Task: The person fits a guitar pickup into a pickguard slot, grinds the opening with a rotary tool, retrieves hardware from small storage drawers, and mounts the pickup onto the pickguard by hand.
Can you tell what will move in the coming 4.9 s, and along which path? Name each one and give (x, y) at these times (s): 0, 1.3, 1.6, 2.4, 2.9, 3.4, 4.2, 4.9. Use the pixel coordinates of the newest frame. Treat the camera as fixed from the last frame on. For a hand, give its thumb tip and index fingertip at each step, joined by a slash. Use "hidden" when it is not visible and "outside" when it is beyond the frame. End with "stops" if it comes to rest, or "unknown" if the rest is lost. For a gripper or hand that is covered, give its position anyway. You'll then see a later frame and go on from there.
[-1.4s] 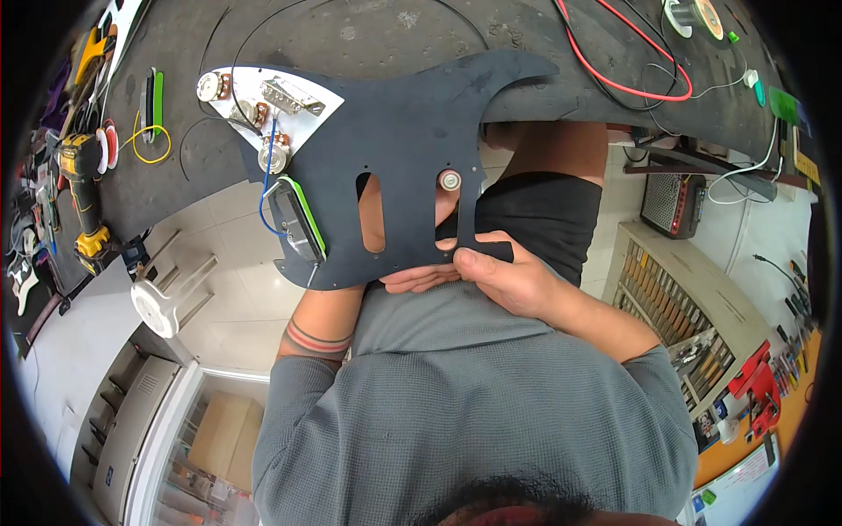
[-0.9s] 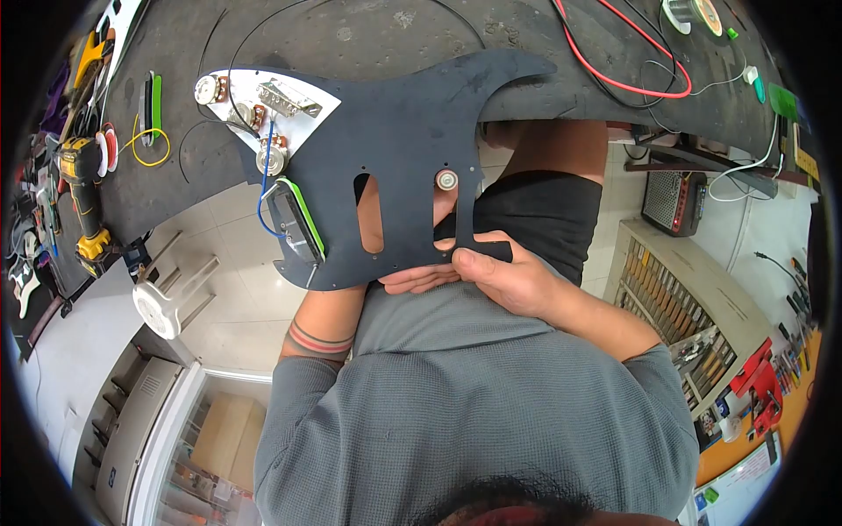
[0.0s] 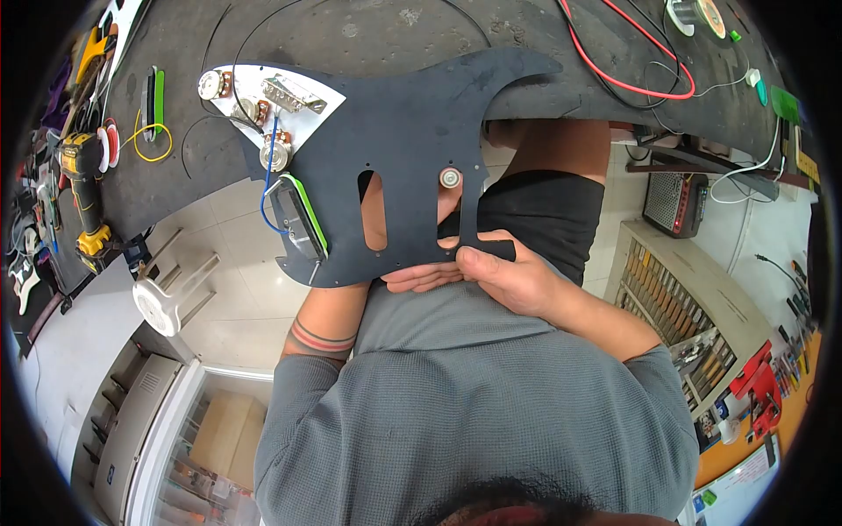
gray and yellow rotary tool: (450, 179) (450, 188) (450, 200) (453, 225) stops
left hand: (432, 177)/(432, 151) (458, 205)/(454, 179) (469, 219)/(464, 185) (465, 221)/(468, 202) (439, 228)/(467, 216) (448, 233)/(467, 212) (458, 224)/(465, 210) (459, 228)/(468, 213)
right hand: (463, 244)/(403, 251) (459, 259)/(409, 252) (461, 262)/(406, 252) (458, 258)/(407, 257) (457, 258)/(405, 265) stops

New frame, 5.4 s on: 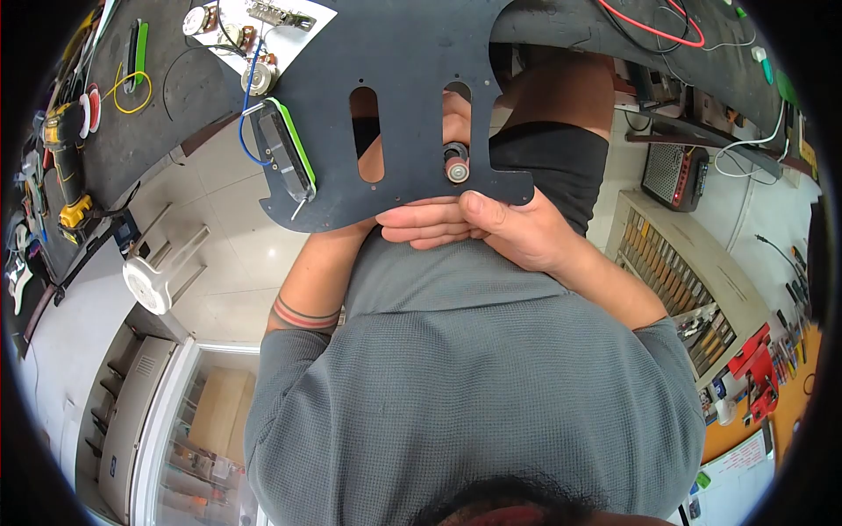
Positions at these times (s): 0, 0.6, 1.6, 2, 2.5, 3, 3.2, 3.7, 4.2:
black pickguard with wired electronics: (389, 87) (384, 91) (392, 52) (395, 43) (418, 45) outside outside outside outside
gray and yellow rotary tool: (455, 160) (449, 148) (289, 308) (60, 279) (73, 97) (46, 173) (46, 173) hidden hidden
left hand: (471, 167)/(467, 149) (431, 134)/(445, 130) (270, 293)/(268, 257) (84, 250)/(48, 247) (97, 103)/(67, 97) (143, 179)/(100, 180) (345, 169)/(283, 144) (382, 148)/(285, 110) (413, 189)/(350, 142)
right hand: (462, 188)/(403, 208) (466, 192)/(403, 206) (519, 126)/(455, 144) (529, 104)/(498, 89) (576, 100)/(524, 78) (513, 80)/(481, 40) (493, 58)/(447, 99) (603, 232)/(609, 214) (686, 356)/(702, 356)

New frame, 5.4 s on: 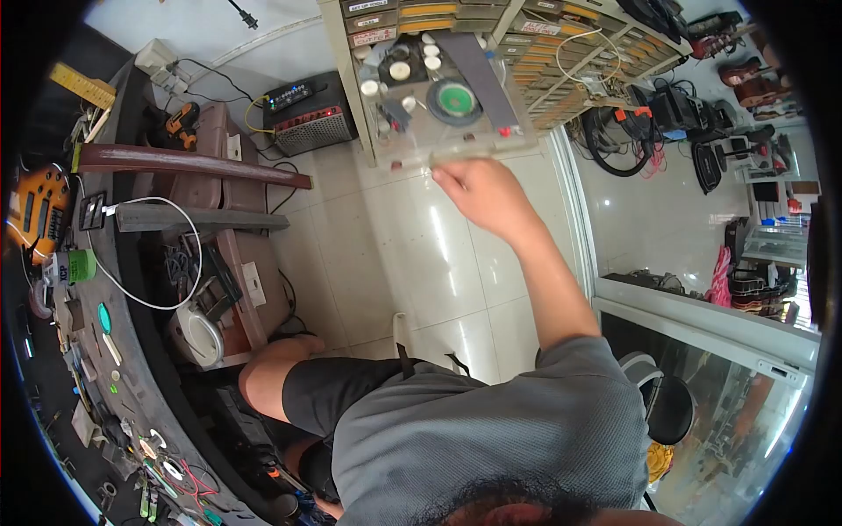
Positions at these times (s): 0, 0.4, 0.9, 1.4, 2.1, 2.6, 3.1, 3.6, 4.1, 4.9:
clear drawer with red and green items: hidden (422, 31) (425, 47) (431, 49) (419, 29) (419, 29) (419, 29) (419, 29) hidden hidden
clear drawer with metal parts: hidden hidden hidden hidden (420, 67) (427, 98) (423, 78) (418, 65) hidden hidden
left hand: (318, 485)/(292, 493) (323, 483)/(299, 490) (323, 478)/(299, 484) (321, 474)/(298, 478) (326, 480)/(305, 480) stops
right hand: (437, 177)/(445, 182) (414, 36)/(402, 44) (438, 60)/(425, 68) (442, 62)/(428, 82) (423, 68)/(422, 67) (436, 126)/(446, 131) (423, 84)/(433, 85) (413, 62)/(421, 63) (411, 87)/(411, 83) (416, 79)/(411, 77)

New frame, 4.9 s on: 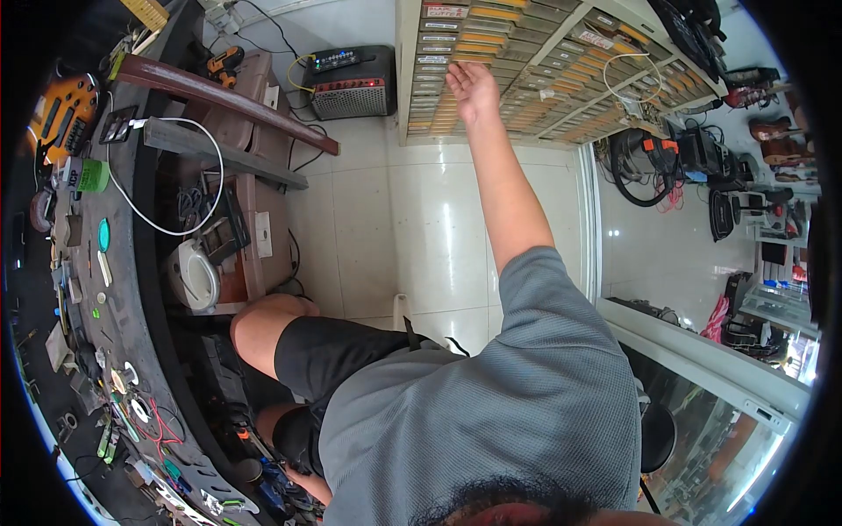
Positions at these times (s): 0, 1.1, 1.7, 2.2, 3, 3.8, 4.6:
left hand: (304, 462)/(284, 458) (302, 461)/(285, 454) (302, 464)/(284, 455) (301, 458)/(284, 454) (314, 444)/(308, 432) stops
right hand: (471, 63)/(467, 60) (470, 52)/(465, 52) (475, 45)/(471, 42) (479, 35)/(474, 33) (458, 57)/(479, 34) (455, 73)/(462, 65) (465, 66)/(462, 61)

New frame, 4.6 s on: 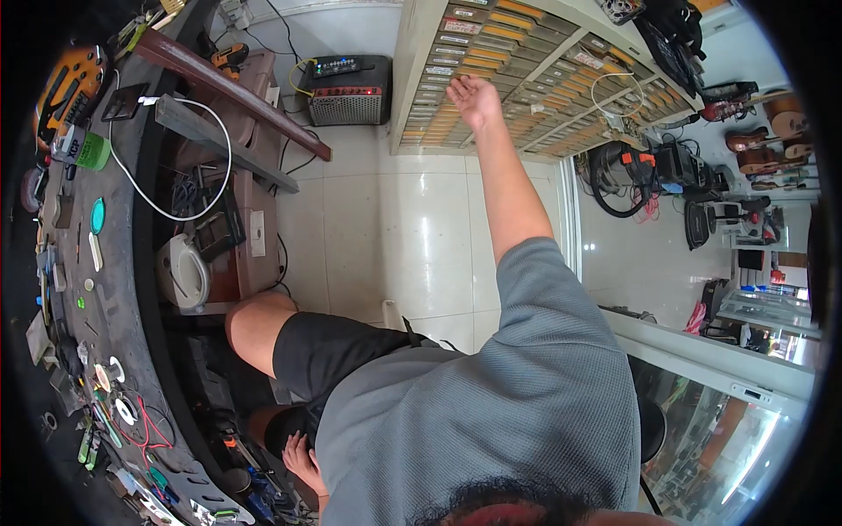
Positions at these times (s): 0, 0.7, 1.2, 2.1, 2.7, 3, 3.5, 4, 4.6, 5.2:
clear drawer with blue round tin: hidden hidden (485, 51) (477, 64) (477, 64) (477, 64) (477, 64) (477, 64) (477, 65) (490, 82)
right hand: (468, 78)/(465, 74) (478, 61)/(473, 65) (495, 60)/(487, 60) (468, 70)/(461, 75) (468, 75)/(460, 77) (467, 74)/(459, 76) (471, 74)/(464, 74) (476, 66)/(467, 64) (476, 67)/(468, 67) (498, 110)/(487, 112)

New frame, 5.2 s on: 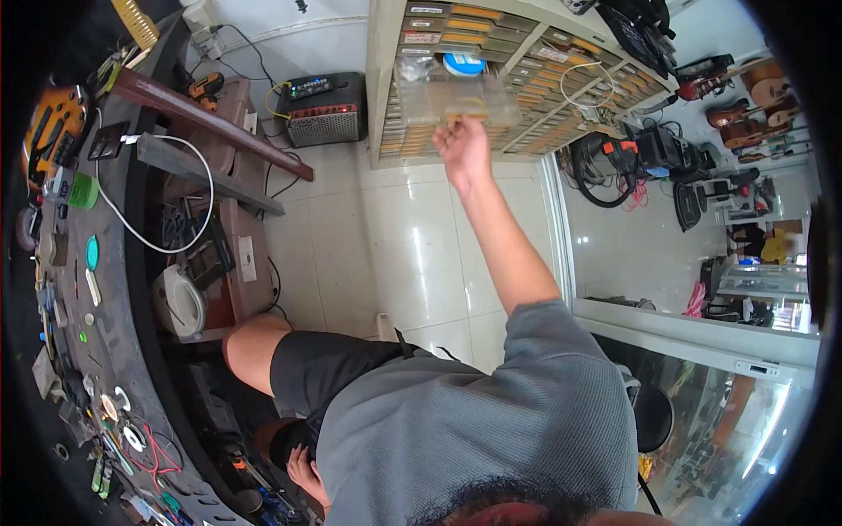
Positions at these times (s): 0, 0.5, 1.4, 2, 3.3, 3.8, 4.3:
clear drawer with blue round tin: (455, 89) (471, 101) (461, 111) (417, 101) hidden hidden hidden
left hand: (312, 459)/(305, 449) (311, 453)/(302, 444) (279, 424)/(280, 418) (288, 461)/(282, 453) (276, 438)/(277, 432) outside outside
right hand: (465, 116)/(454, 119) (431, 136)/(438, 136) (438, 177)/(432, 150) (393, 124)/(387, 125) (273, 470)/(272, 463) (264, 493)/(265, 491) (208, 496)/(200, 492)

